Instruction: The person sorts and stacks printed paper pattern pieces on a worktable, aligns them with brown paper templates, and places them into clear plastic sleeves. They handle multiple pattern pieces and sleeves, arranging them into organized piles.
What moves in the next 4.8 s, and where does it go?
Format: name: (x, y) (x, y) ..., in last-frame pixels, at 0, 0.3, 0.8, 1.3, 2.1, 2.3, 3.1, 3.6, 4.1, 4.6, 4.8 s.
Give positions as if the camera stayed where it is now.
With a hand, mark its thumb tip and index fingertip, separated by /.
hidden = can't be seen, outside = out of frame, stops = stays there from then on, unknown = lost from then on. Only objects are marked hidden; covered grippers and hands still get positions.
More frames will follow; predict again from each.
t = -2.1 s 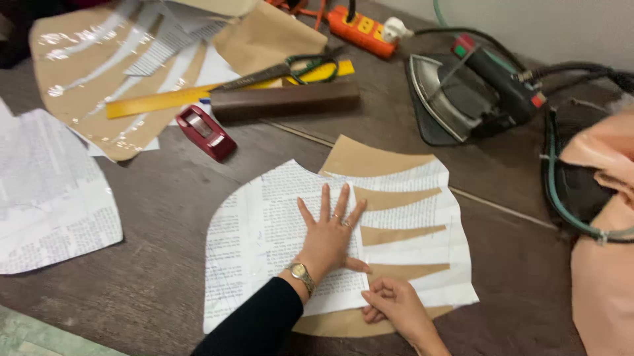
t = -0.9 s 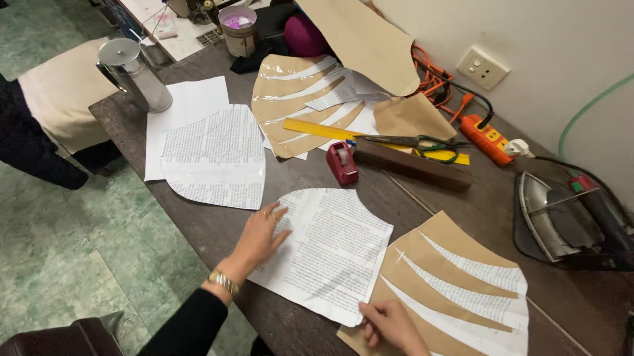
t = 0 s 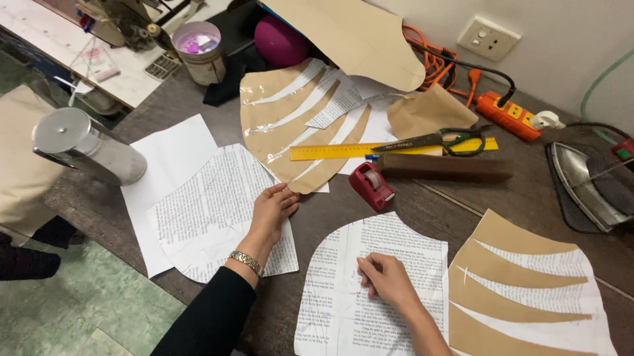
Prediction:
small white paper bodice pattern with slits: (319, 188) (319, 188) (319, 188) (319, 188) (307, 176) (308, 175) (289, 112) (376, 273) (383, 272) (386, 260) (418, 220)
brown paper template with glossy taped strips: (297, 124) (296, 123) (296, 109) (294, 105) (293, 109) (295, 109) (296, 122) stops
red tape dispenser: (371, 186) (371, 186) (371, 186) (371, 186) (371, 186) (371, 186) (377, 173) stops
left hand: (290, 188)/(285, 186) (288, 190)/(292, 184) (280, 162)/(283, 154) (286, 139)/(275, 117) (295, 154)/(269, 155) (291, 150)/(275, 140) (272, 124)/(287, 104) (343, 277)/(349, 281) (346, 265)/(356, 255) (343, 257)/(330, 226) (398, 284)/(371, 222)
right hand: (359, 259)/(361, 277) (364, 251)/(364, 267) (369, 248)/(366, 261) (369, 248)/(366, 263) (370, 246)/(367, 260) (370, 245)/(367, 260) (379, 192)/(398, 175) (470, 260)/(417, 269) (420, 287)/(417, 288) (425, 283)/(421, 275) (442, 277)/(437, 270)

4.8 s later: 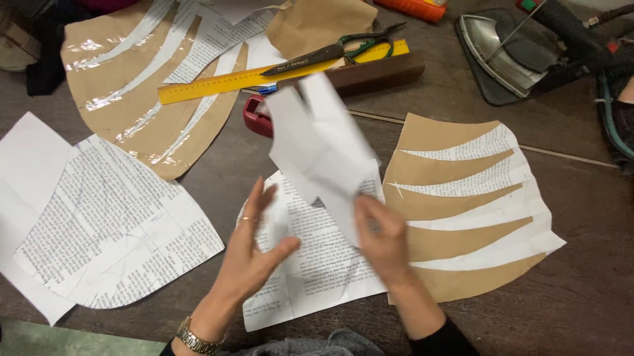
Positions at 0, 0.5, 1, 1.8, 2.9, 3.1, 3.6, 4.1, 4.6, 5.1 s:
small white paper bodice pattern with slits: (322, 153) (309, 198) (328, 217) (331, 217) (334, 218) (335, 217) stops
left hand: (298, 238)/(260, 176) (285, 215)/(278, 198) (332, 215)/(327, 183) (338, 197)/(329, 166) (350, 204)/(344, 172) (350, 204)/(344, 172) (350, 203)/(344, 171) (353, 209)/(348, 173) (368, 226)/(366, 176) (367, 227)/(367, 174)
right hand: (356, 207)/(351, 200) (357, 198)/(354, 182) (368, 194)/(368, 210) (370, 186)/(365, 204) (373, 184)/(379, 196) (373, 183)/(379, 196) (376, 182)/(380, 196) (374, 182)/(381, 195) (377, 190)/(385, 194) (376, 190)/(385, 194)

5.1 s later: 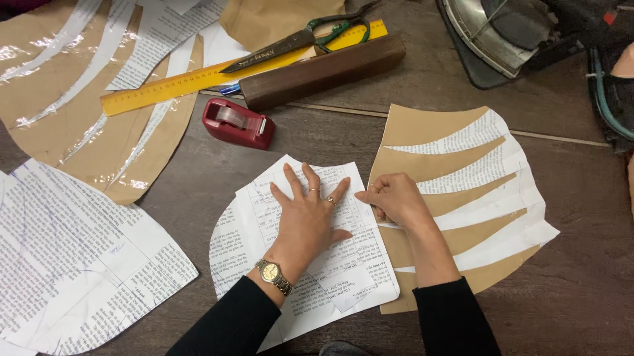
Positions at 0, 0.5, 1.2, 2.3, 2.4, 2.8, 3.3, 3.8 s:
large printed paper pattern piece with curved edge and neckline: (302, 300) (302, 300) (302, 300) (302, 300) (302, 300) (319, 289) (318, 278) (309, 276)
small white paper bodice pattern with slits: (317, 227) (317, 228) (338, 190) (210, 222) (217, 228) (239, 232) (238, 227) (211, 221)
left hand: (350, 241)/(347, 181) (351, 240)/(346, 180) (225, 198)/(199, 169) (180, 238)/(171, 235) (190, 241)/(182, 237) (212, 236)/(202, 235) (212, 233)/(201, 234) (175, 229)/(170, 229)
right hand: (358, 198)/(368, 201) (358, 199)/(365, 201) (402, 182)/(400, 181) (402, 241)/(401, 257) (386, 270)/(393, 282) (387, 292)/(390, 280) (390, 264)/(393, 268) (398, 227)/(389, 248)

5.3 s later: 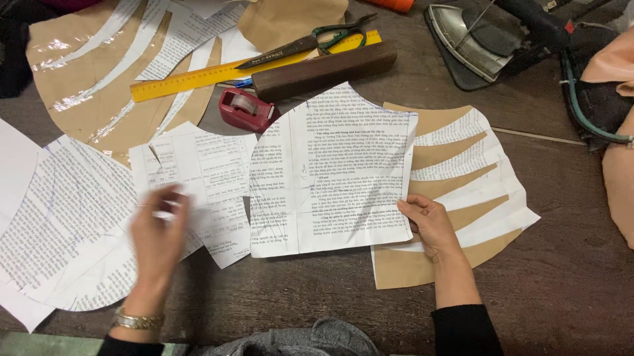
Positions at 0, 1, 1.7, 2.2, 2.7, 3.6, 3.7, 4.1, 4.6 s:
large printed paper pattern piece with curved edge and neckline: (332, 178) (332, 172) (341, 170) (344, 168) (348, 168) (380, 149) (403, 135) (450, 124) (352, 186)
rounded printed paper pattern piece with pen lines: (74, 225) (74, 225) (74, 225) (74, 225) (74, 225) outside (16, 213) (264, 214) (268, 222)
left hand: (187, 197)/(177, 186) (263, 238)/(257, 250) (263, 235)/(253, 255) (147, 224)/(148, 226) (13, 310)/(1, 319) outside unknown
right hand: (396, 203)/(397, 200) (396, 201)/(398, 200) (401, 199)/(403, 197) (404, 198)/(405, 196) (406, 200)/(406, 196) (426, 193)/(425, 191) (438, 189)/(436, 186) (478, 185)/(479, 181) (413, 205)/(415, 202)

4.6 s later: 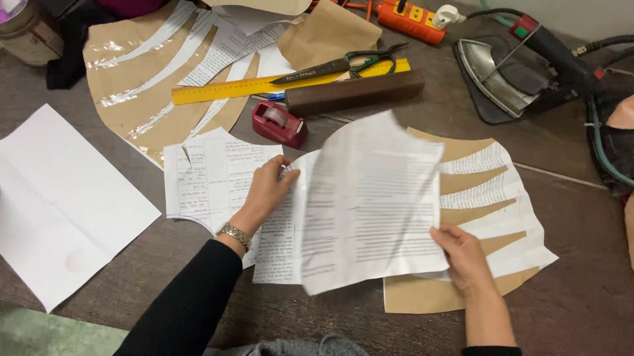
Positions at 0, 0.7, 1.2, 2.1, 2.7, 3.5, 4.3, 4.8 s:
large printed paper pattern piece with curved edge and neckline: (371, 206) (341, 221) (332, 219) (332, 216) stops
left hand: (295, 170)/(292, 165) (269, 250)/(258, 241) (261, 247)/(253, 235) (258, 244)/(253, 229) stops
right hand: (431, 231)/(433, 228) (411, 244)/(412, 247) (401, 240)/(402, 243) (393, 229)/(403, 238) stops

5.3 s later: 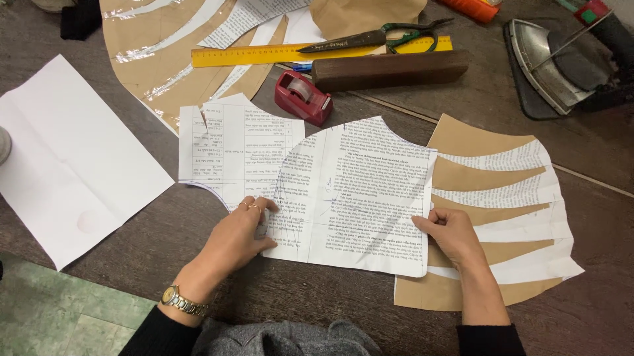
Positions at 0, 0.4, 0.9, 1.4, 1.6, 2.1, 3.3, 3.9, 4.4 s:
left hand: (271, 245)/(272, 211) (269, 247)/(273, 211) (271, 248)/(274, 215) (269, 249)/(272, 216) (268, 249)/(272, 215) (269, 250)/(272, 217) (270, 210)/(262, 191) (277, 206)/(272, 195) (275, 204)/(279, 204)

